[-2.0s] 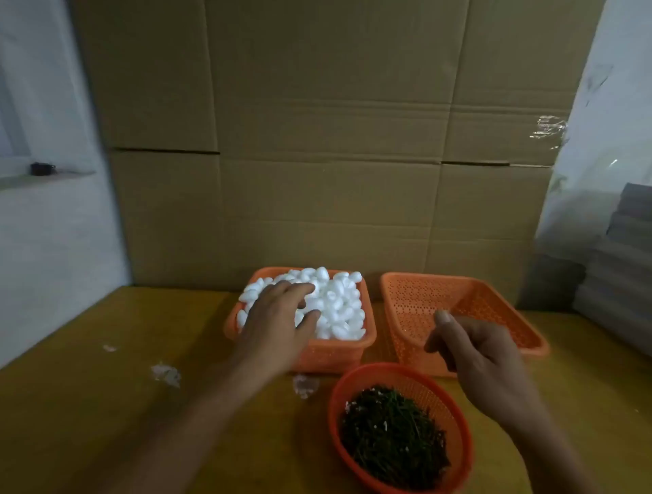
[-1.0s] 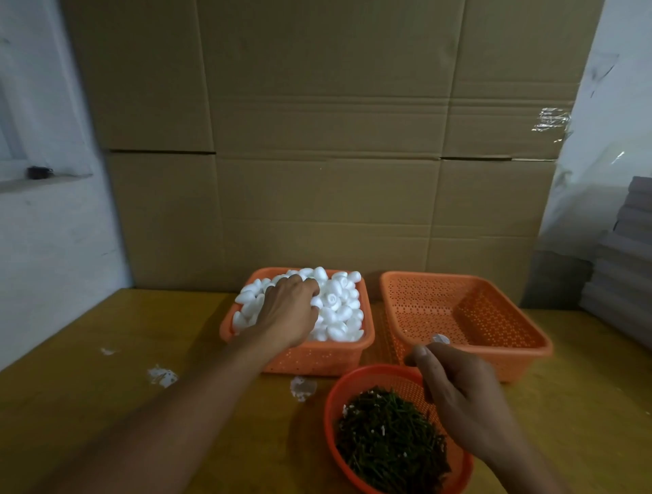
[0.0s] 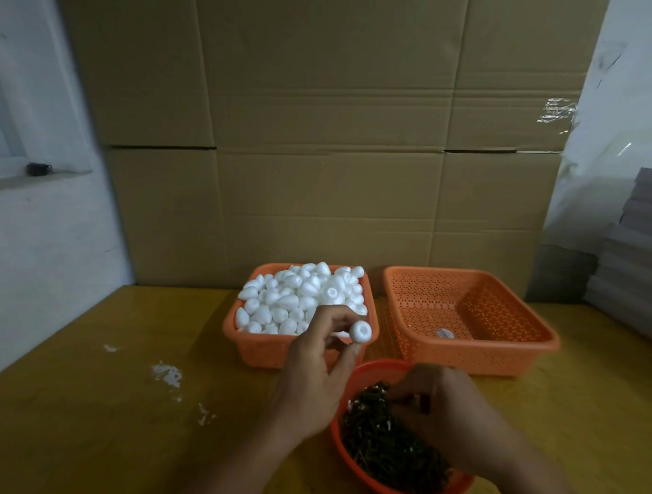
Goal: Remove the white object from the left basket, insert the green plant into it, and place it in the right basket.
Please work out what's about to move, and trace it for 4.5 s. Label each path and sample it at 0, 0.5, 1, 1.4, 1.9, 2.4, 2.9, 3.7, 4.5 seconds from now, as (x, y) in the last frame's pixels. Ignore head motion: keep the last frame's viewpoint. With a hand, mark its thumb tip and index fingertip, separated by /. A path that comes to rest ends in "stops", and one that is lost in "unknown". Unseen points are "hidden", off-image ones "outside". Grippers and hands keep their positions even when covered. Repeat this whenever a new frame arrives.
white foam bud: (361, 331) (370, 365) (353, 352) (346, 348) (347, 349) (351, 351) (356, 361) (364, 362) (361, 364)
green plant stem: hidden hidden hidden hidden (379, 350) (365, 357) (368, 363) stops
left hand: (360, 340)/(364, 322) (383, 390)/(382, 349) (359, 351)/(369, 357) (340, 344)/(359, 343) (338, 338)/(364, 349) (341, 337)/(369, 346) (348, 344)/(370, 355) (358, 361)/(375, 362) (359, 366)/(373, 365)
right hand: (390, 409)/(375, 393) (370, 418)/(371, 400) (387, 411)/(381, 407) (383, 393)/(373, 385) (390, 369)/(390, 352) (379, 374)/(374, 356) (372, 372)/(371, 363) (378, 368)/(377, 362) (376, 372)/(372, 366)

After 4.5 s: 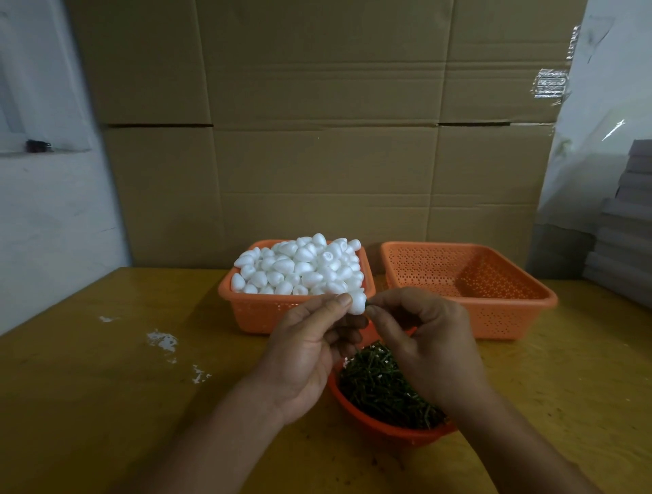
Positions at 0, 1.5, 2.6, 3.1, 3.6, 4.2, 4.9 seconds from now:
white foam bud: (356, 303) (411, 244) hidden hidden hidden hidden hidden
green plant stem: (368, 305) (422, 251) hidden hidden hidden hidden hidden
white foam bud: (327, 258) (327, 258) (327, 258) (327, 258) (328, 256) (330, 254) (345, 298)
left hand: (353, 301)/(368, 301) (343, 303)/(353, 298) (340, 313)/(351, 310) (322, 298)/(326, 294) (327, 250)/(328, 233) (327, 254)/(331, 246) (353, 301)/(356, 285)
right hand: (371, 312)/(366, 306) (417, 253)/(421, 269) (434, 278)/(434, 287) (409, 278)/(401, 267) (410, 313)/(400, 307) (408, 315)/(399, 314) (386, 353)/(379, 344)

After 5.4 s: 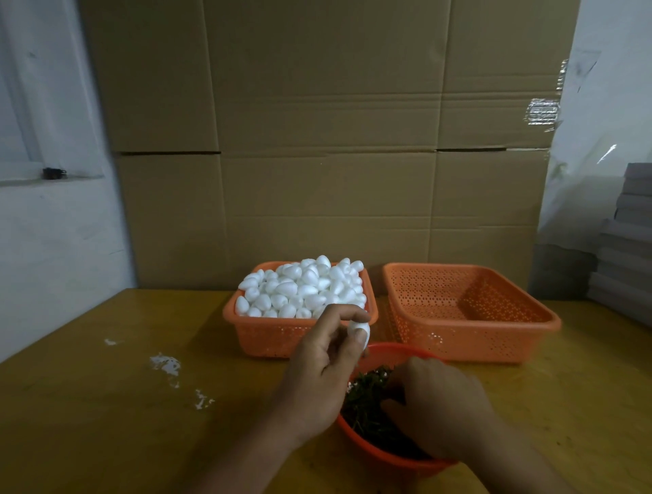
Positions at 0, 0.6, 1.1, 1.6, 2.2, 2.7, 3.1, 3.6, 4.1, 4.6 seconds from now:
white foam bud: (360, 333) (363, 328) (350, 326) (348, 330) (349, 338) (355, 343) (360, 335) (362, 326) (360, 329) (372, 319)
left hand: (367, 333)/(373, 321) (368, 325)/(382, 334) (345, 312)/(365, 325) (344, 309)/(366, 329) (346, 312)/(363, 331) (356, 318)/(359, 352) (358, 320)/(368, 343) (369, 325)/(372, 330) (372, 327)/(372, 335) (374, 331)/(374, 310)
right hand: (375, 400)/(390, 395) (402, 380)/(402, 389) (387, 344)/(398, 350) (382, 348)/(390, 347) (373, 351)/(370, 338) (369, 354)/(364, 350) (373, 350)/(362, 341) (371, 347)/(367, 351) (366, 349)/(365, 356) (378, 338)/(374, 343)

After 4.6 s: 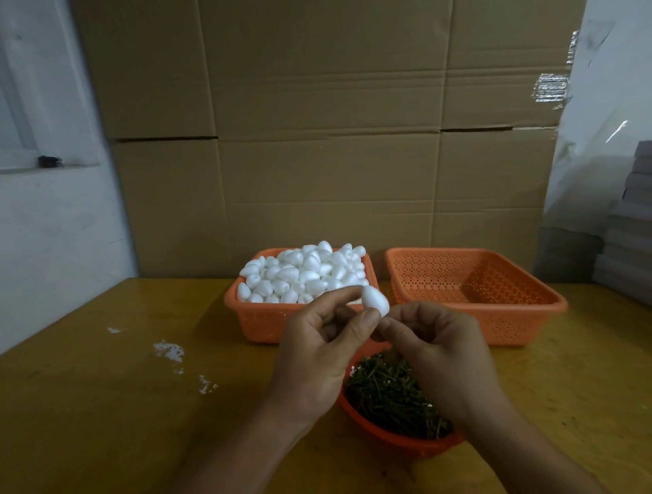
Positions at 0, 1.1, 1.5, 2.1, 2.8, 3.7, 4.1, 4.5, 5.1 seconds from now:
white foam bud: hidden hidden hidden hidden hidden (298, 267) (323, 266) (351, 294) (385, 334)
left hand: (378, 313)/(377, 293) (354, 324)/(359, 320) (352, 326)/(359, 326) (313, 300)/(317, 288) (292, 272)/(298, 256) (297, 270)/(302, 258) (321, 274)/(324, 261) (353, 305)/(357, 291) (393, 360)/(409, 320)

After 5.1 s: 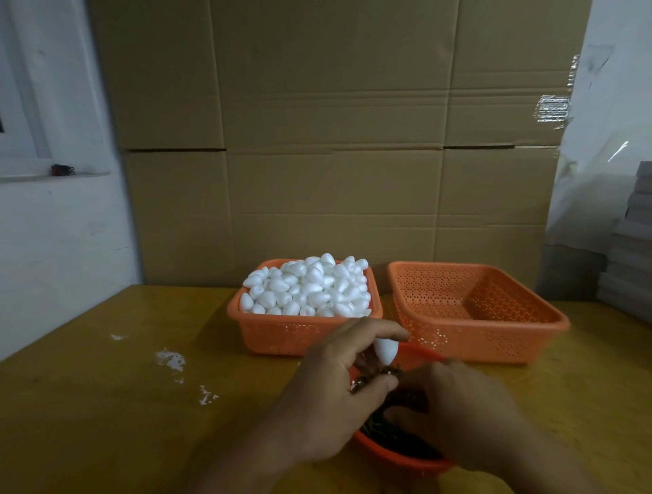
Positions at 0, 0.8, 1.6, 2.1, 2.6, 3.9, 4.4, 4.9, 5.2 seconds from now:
white foam bud: (386, 350) (370, 332) (358, 329) (361, 333) (366, 332) (374, 316) (372, 316) (419, 278) (420, 296)
left hand: (393, 377)/(410, 337) (375, 329)/(387, 323) (348, 311)/(373, 331) (354, 312)/(381, 335) (359, 315)/(381, 334) (390, 324)/(396, 329) (393, 333)/(395, 309) (346, 319)/(357, 326) (339, 322)/(349, 339)
right hand: (380, 408)/(387, 389) (399, 366)/(405, 377) (398, 345)/(390, 328) (389, 348)/(384, 328) (386, 349)/(380, 326) (382, 343)/(373, 335) (379, 343)/(367, 331) (426, 281)/(439, 307) (413, 294)/(448, 302)

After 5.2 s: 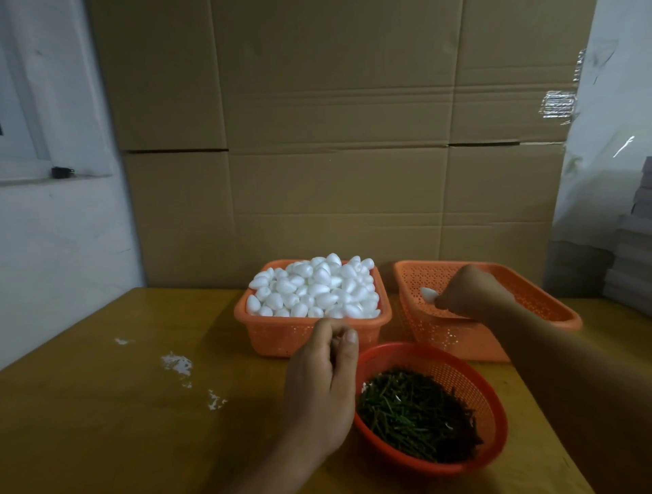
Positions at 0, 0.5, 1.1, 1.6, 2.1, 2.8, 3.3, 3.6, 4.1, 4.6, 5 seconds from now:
white foam bud: hidden hidden hidden hidden hidden hidden (335, 261) (336, 266) (373, 307) (380, 330) (381, 335)
left hand: (354, 325)/(362, 342) (357, 329)/(366, 351) (363, 334)/(369, 362) (361, 338)/(365, 357) (360, 335)/(360, 341) (316, 277)/(334, 260) (321, 281)/(335, 266) (332, 272)/(339, 262) (374, 312)/(387, 277) (386, 344)/(397, 312) (392, 342)/(397, 332)
right hand: (421, 294)/(457, 302) (442, 311)/(455, 311) (452, 302)/(456, 311) (462, 273)/(447, 270) (449, 326)/(435, 305) (415, 364)/(396, 341) (411, 365)/(395, 343) (409, 367)/(392, 342) (403, 390)/(391, 377) (400, 416)/(410, 408) (416, 402)/(414, 405)

